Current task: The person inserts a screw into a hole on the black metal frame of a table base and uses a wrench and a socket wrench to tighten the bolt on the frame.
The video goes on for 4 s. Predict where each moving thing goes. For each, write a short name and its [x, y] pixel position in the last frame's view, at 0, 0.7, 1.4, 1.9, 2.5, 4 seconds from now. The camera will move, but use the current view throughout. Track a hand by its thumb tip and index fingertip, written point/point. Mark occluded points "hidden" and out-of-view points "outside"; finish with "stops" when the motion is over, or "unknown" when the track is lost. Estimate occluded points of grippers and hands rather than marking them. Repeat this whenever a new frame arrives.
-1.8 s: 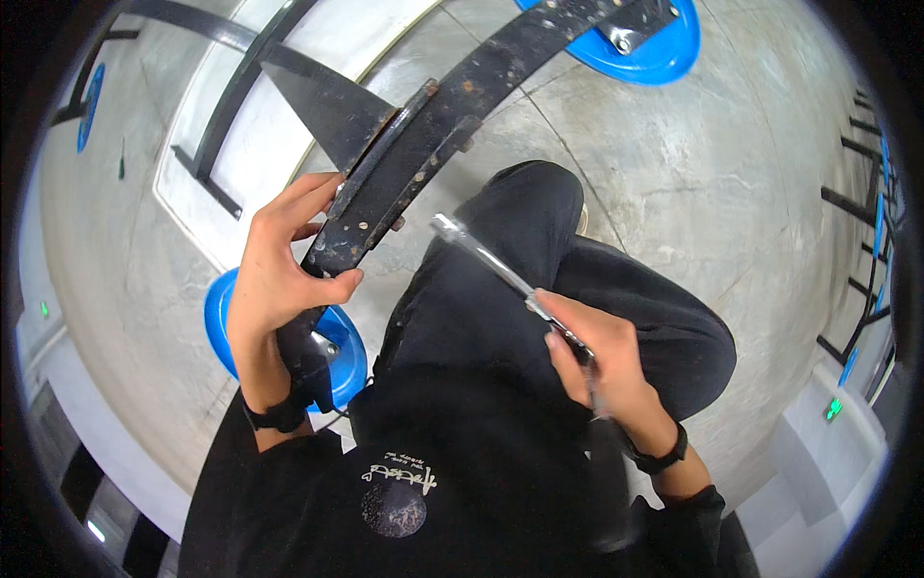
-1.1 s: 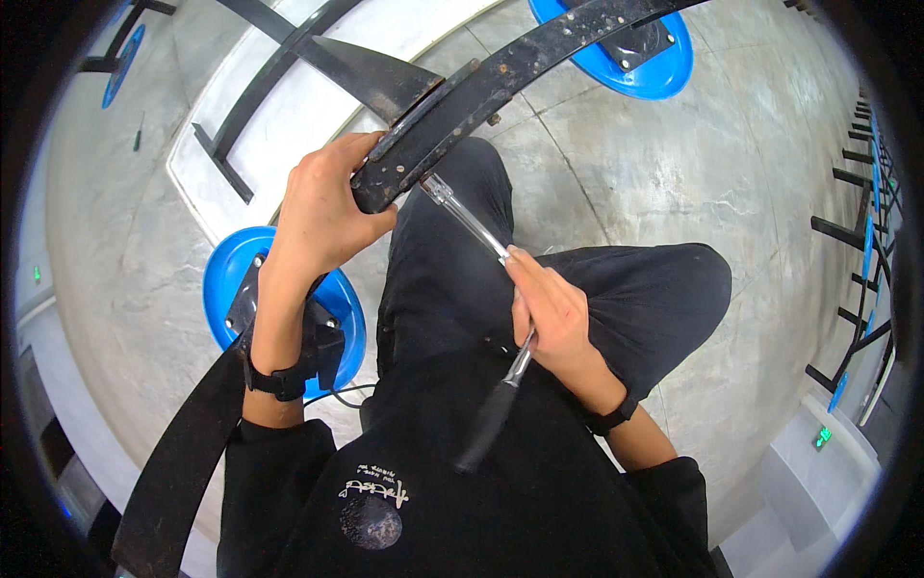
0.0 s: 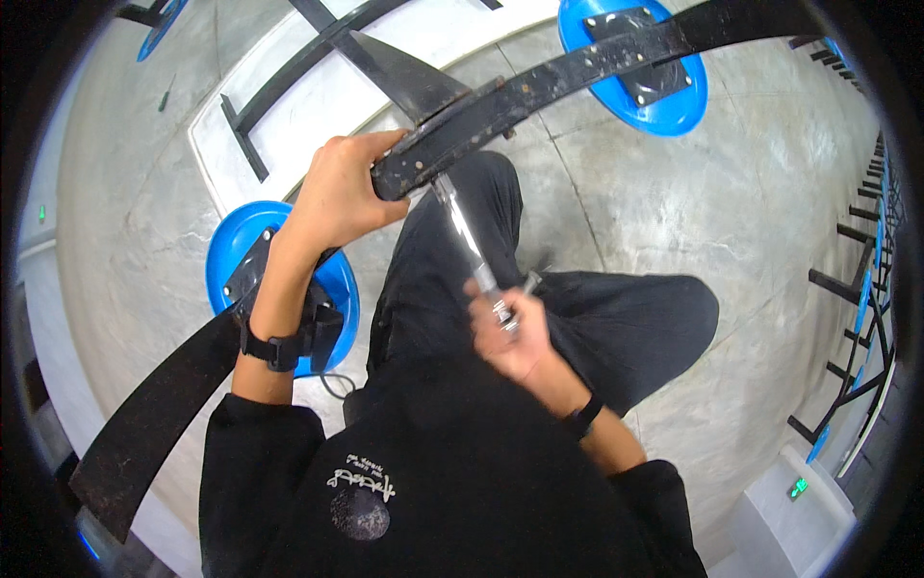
ratchet socket wrench with black grip: [498, 303] [522, 303] [524, 288] [523, 304] [515, 300] [513, 311]
right hand: [513, 284]/[473, 274] [527, 285]/[498, 264] [529, 289]/[520, 249] [517, 284]/[505, 260] [507, 301]/[508, 267] [480, 436]/[439, 428]

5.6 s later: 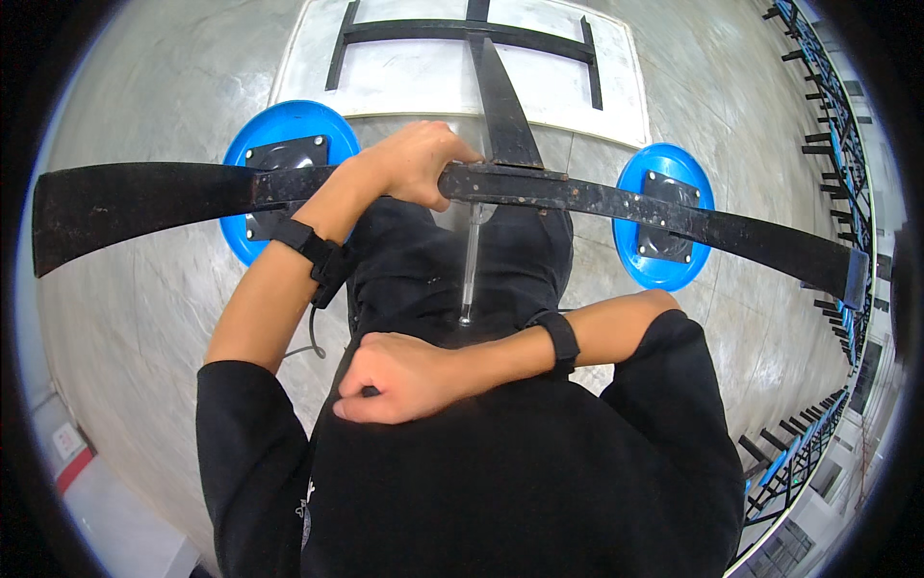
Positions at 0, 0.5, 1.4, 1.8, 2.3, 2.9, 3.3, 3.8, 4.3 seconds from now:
ratchet socket wrench with black grip: [466, 311] [489, 323] [475, 332] [471, 332] [463, 336] [471, 331] [492, 338] [457, 317] [495, 334]
right hand: [347, 413]/[376, 401] [557, 401]/[573, 397] [504, 405]/[545, 400] [381, 419]/[422, 400] [389, 428]/[425, 410] [411, 437]/[446, 408] [564, 425]/[576, 415] [335, 405]/[380, 386] [501, 443]/[532, 402]

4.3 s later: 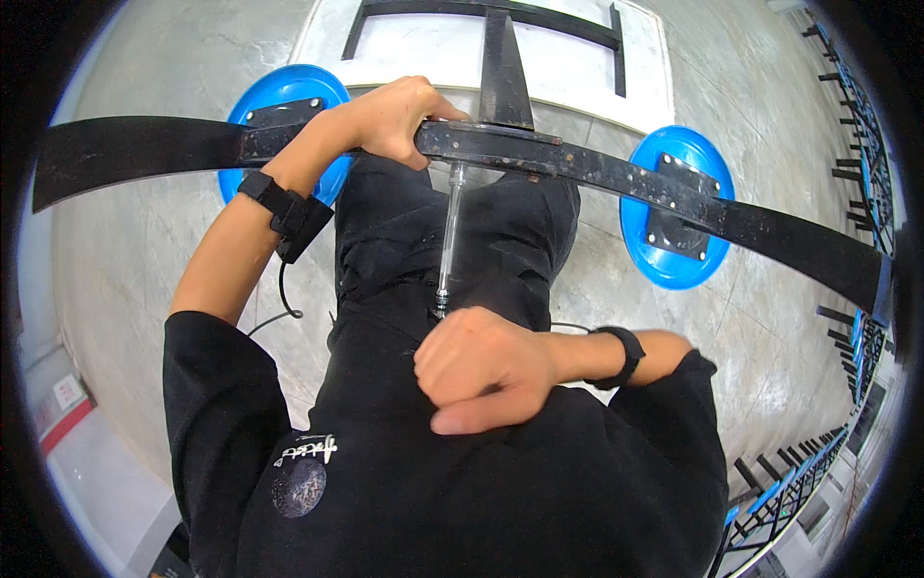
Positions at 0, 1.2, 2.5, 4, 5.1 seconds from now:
ratchet socket wrench with black grip: [442, 296] [414, 292] [456, 295] [433, 304] [545, 399]
left hand: [418, 155]/[466, 128] [424, 159]/[467, 130] [430, 160]/[469, 127] [454, 111]/[467, 118] [399, 93]/[383, 107]
right hand: [430, 424]/[480, 383] [414, 369]/[454, 352] [610, 332]/[583, 342] [494, 307]/[523, 299] [545, 404]/[536, 403]

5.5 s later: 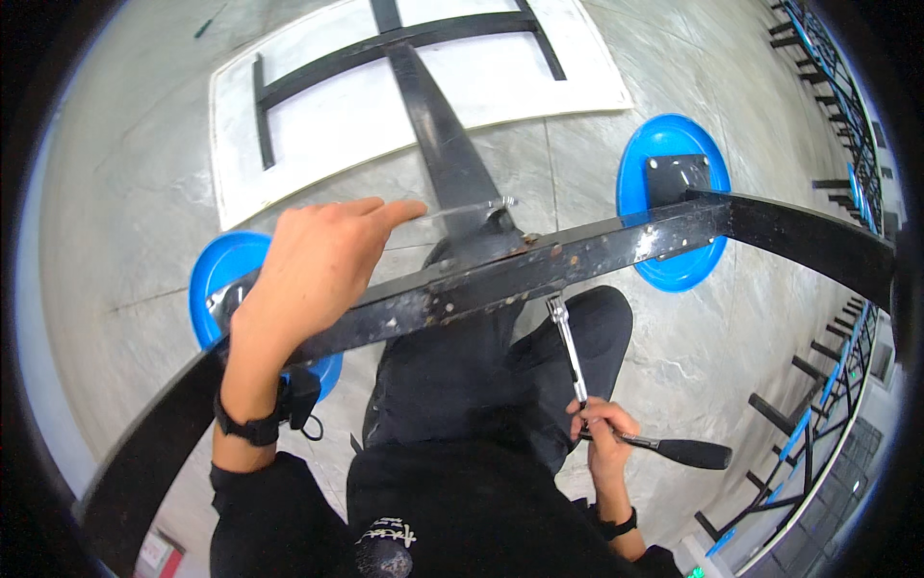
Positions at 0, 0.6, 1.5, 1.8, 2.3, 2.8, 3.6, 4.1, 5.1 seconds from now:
ratchet socket wrench with black grip: [591, 419] [574, 367] [552, 333] [557, 340] [570, 363] [580, 421] [560, 427] [558, 422] [691, 244]
silver combination wrench: [440, 212] [524, 175] [549, 186] [542, 180] [530, 175] [485, 159] [546, 226] [601, 195] [627, 226]
left hand: [380, 232]/[407, 204] [517, 212]/[498, 203] [511, 232]/[501, 225] [509, 225]/[500, 212] [512, 166]/[522, 159] [458, 156]/[457, 152] [450, 205]/[454, 193] [529, 269]/[509, 215] [670, 244]/[637, 248]
right hand: [592, 416]/[582, 416] [548, 353]/[546, 344] [518, 295]/[520, 290] [528, 289]/[523, 285] [556, 343]/[557, 325] [573, 412]/[570, 407] [557, 419]/[555, 412] [553, 413]/[550, 408] [690, 203]/[675, 199]

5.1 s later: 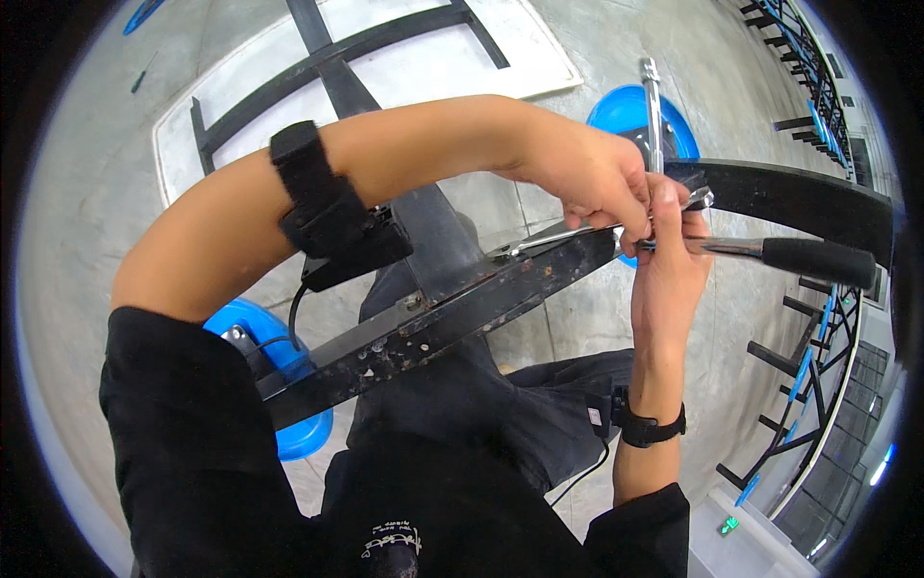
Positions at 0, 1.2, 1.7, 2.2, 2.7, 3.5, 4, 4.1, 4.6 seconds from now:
ratchet socket wrench with black grip: [673, 231] [664, 201] [658, 196] [644, 188] [686, 276] [649, 413] [550, 412] [547, 412] [534, 407]
silver combination wrench: [599, 225] [588, 214] [581, 213] [568, 203] [576, 198] [581, 201] [584, 203] [583, 203] [571, 194]
left hand: [651, 240]/[614, 247] [480, 250]/[478, 247] [488, 239]/[477, 245] [513, 237]/[511, 235] [525, 238]/[517, 235] [556, 263]/[506, 254] [497, 308]/[504, 230] [483, 316]/[513, 232] [478, 296]/[504, 232]
right hand: [666, 186]/[648, 182] [653, 160]/[638, 173] [641, 162]/[632, 175] [620, 157]/[619, 174] [686, 229]/[680, 267] [662, 388]/[651, 392] [543, 409]/[553, 389] [541, 407]/[552, 385] [534, 403]/[546, 380]

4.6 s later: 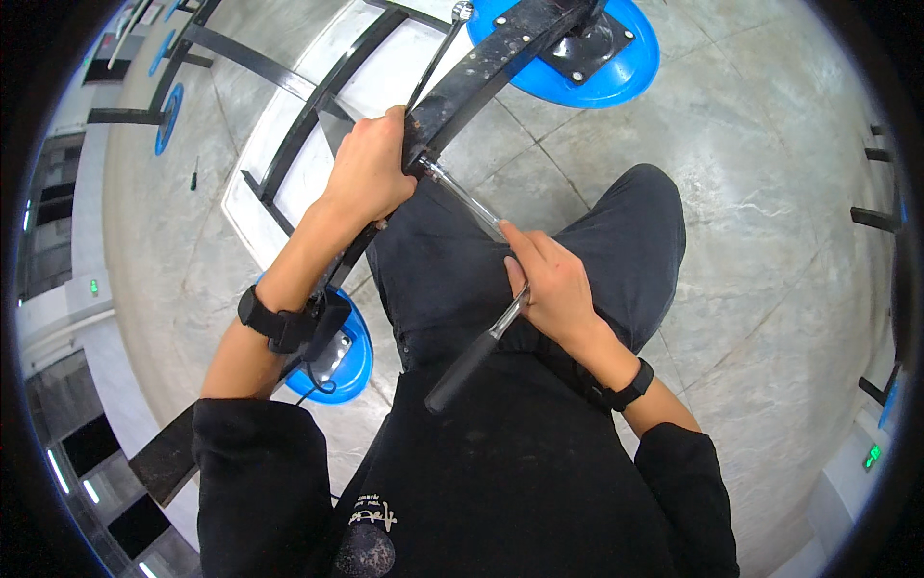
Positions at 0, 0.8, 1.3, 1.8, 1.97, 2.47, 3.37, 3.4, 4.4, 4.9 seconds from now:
ratchet socket wrench with black grip: [514, 263] [547, 254] [545, 263] [528, 256] [534, 257] [537, 257] [537, 249] [537, 250] [531, 247] [528, 250]
left hand: [406, 173]/[401, 122] [408, 171]/[403, 124] [408, 172]/[404, 122] [403, 170]/[405, 125] [404, 168]/[407, 126] [407, 171]/[409, 115] [431, 90]/[404, 110] [431, 90]/[406, 108] [425, 91]/[415, 102] [426, 92]/[407, 110]
right hand: [517, 262]/[509, 228] [534, 232]/[506, 224] [539, 228]/[513, 213] [524, 258]/[495, 224] [523, 242]/[511, 218] [529, 241]/[517, 215] [530, 241]/[515, 220] [531, 241]/[516, 220] [525, 248]/[524, 215] [527, 247]/[508, 218]

